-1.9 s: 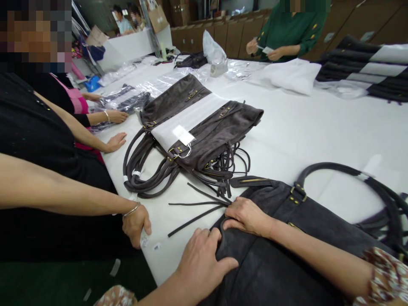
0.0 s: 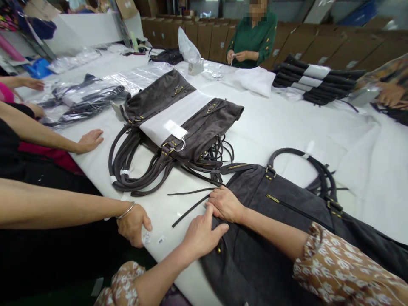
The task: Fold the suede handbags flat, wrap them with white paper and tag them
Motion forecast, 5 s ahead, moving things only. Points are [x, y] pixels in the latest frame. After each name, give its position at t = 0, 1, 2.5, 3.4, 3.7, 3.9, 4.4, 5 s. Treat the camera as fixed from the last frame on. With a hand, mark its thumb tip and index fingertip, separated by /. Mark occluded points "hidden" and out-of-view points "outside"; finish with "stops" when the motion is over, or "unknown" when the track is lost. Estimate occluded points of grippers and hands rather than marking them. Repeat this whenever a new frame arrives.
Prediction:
dark grey suede handbag: [284, 234] [282, 273] [299, 294] [304, 296] [312, 303] outside [308, 301] outside
left hand: [221, 228]/[216, 217] [214, 304]/[237, 265] outside outside outside outside [219, 230]/[220, 215] outside
right hand: [205, 205]/[213, 208] outside/[312, 278] outside unknown

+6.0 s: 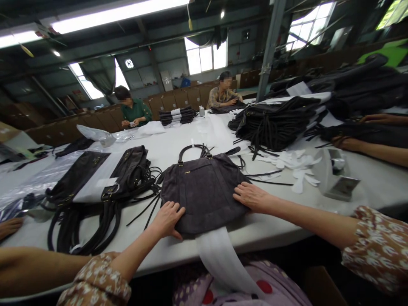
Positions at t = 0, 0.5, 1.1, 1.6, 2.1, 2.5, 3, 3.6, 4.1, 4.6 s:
dark grey suede handbag: [204, 194] [202, 185] [203, 188] [204, 186] [201, 186] [201, 186] [202, 184] [201, 185] [203, 183] [201, 181]
left hand: [181, 239]/[183, 211] [175, 205]/[172, 203] [174, 218]/[176, 205] [187, 200]/[185, 196] [184, 209]/[185, 202] [178, 212]/[176, 197] [170, 212]/[159, 198] [171, 217]/[171, 206] [167, 213]/[157, 195] [168, 217]/[157, 194]
right hand: [245, 210]/[239, 199] [238, 202]/[240, 190] [231, 193]/[238, 186] [232, 194]/[237, 186] [214, 196]/[218, 195] [218, 195]/[220, 200] [219, 196]/[221, 200] [220, 202]/[219, 194] [222, 199]/[221, 197] [222, 196]/[219, 193]

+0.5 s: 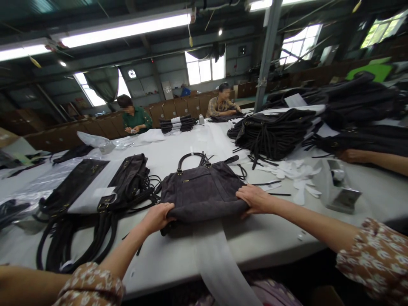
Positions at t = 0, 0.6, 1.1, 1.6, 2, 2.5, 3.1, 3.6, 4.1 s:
left hand: [174, 217]/[171, 214] [172, 230]/[174, 217] [186, 211]/[184, 206] [182, 221]/[183, 213] [176, 223]/[174, 207] [168, 224]/[157, 209] [169, 229]/[169, 218] [164, 225]/[155, 205] [166, 230]/[155, 205]
right hand: [238, 213]/[240, 200] [231, 203]/[238, 196] [232, 205]/[236, 196] [214, 207]/[217, 206] [218, 206]/[220, 211] [219, 206]/[220, 210] [219, 213]/[218, 205] [222, 209]/[221, 207] [222, 207]/[219, 203]

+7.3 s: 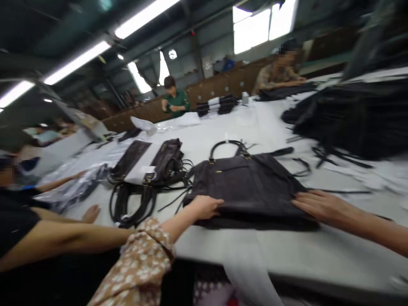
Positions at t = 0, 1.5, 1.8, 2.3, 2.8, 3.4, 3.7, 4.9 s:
dark grey suede handbag: [242, 189] [240, 194] [240, 196] [241, 193] [249, 191] [261, 182] [258, 183] [255, 185]
left hand: [219, 218]/[226, 206] [205, 234]/[214, 222] [206, 235]/[216, 222] [234, 210]/[235, 211] [299, 187]/[288, 197] [298, 193]/[294, 203] [294, 196]/[289, 204] [281, 182]/[272, 176]
right hand: [299, 208]/[294, 202] [272, 239]/[258, 220] [262, 219]/[259, 220] [248, 234]/[248, 208] [263, 237]/[260, 230] [297, 195]/[285, 190] [277, 175]/[275, 168] [282, 189]/[276, 179]

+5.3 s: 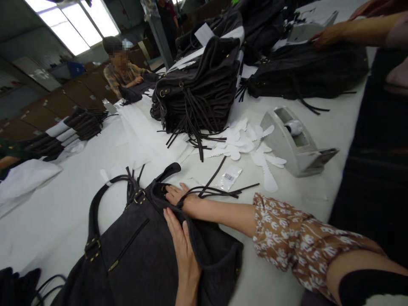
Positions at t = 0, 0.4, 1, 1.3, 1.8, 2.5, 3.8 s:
dark grey suede handbag: [145, 259] [142, 260] [137, 264] [137, 265] [137, 265] [139, 279] [148, 287]
left hand: [183, 224]/[168, 210] [184, 222]/[169, 208] [186, 218]/[175, 205] [189, 213]/[177, 202] [188, 217]/[177, 203] [192, 235]/[185, 211] [218, 276]/[200, 235]
right hand: [175, 205]/[165, 201] [219, 239]/[202, 247] [229, 273]/[219, 264] [232, 262]/[226, 263] [227, 275]/[218, 271] [228, 245]/[225, 255] [241, 263]/[222, 269]

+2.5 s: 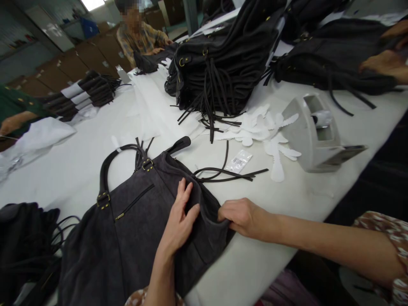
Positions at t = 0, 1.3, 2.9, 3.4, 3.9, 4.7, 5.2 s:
dark grey suede handbag: [142, 231] [148, 238] [162, 199] [162, 199] [162, 199] [163, 194] [153, 194]
left hand: [195, 203]/[191, 183] [214, 238]/[202, 205] unknown
right hand: [226, 218]/[222, 224] [236, 233]/[218, 234] unknown

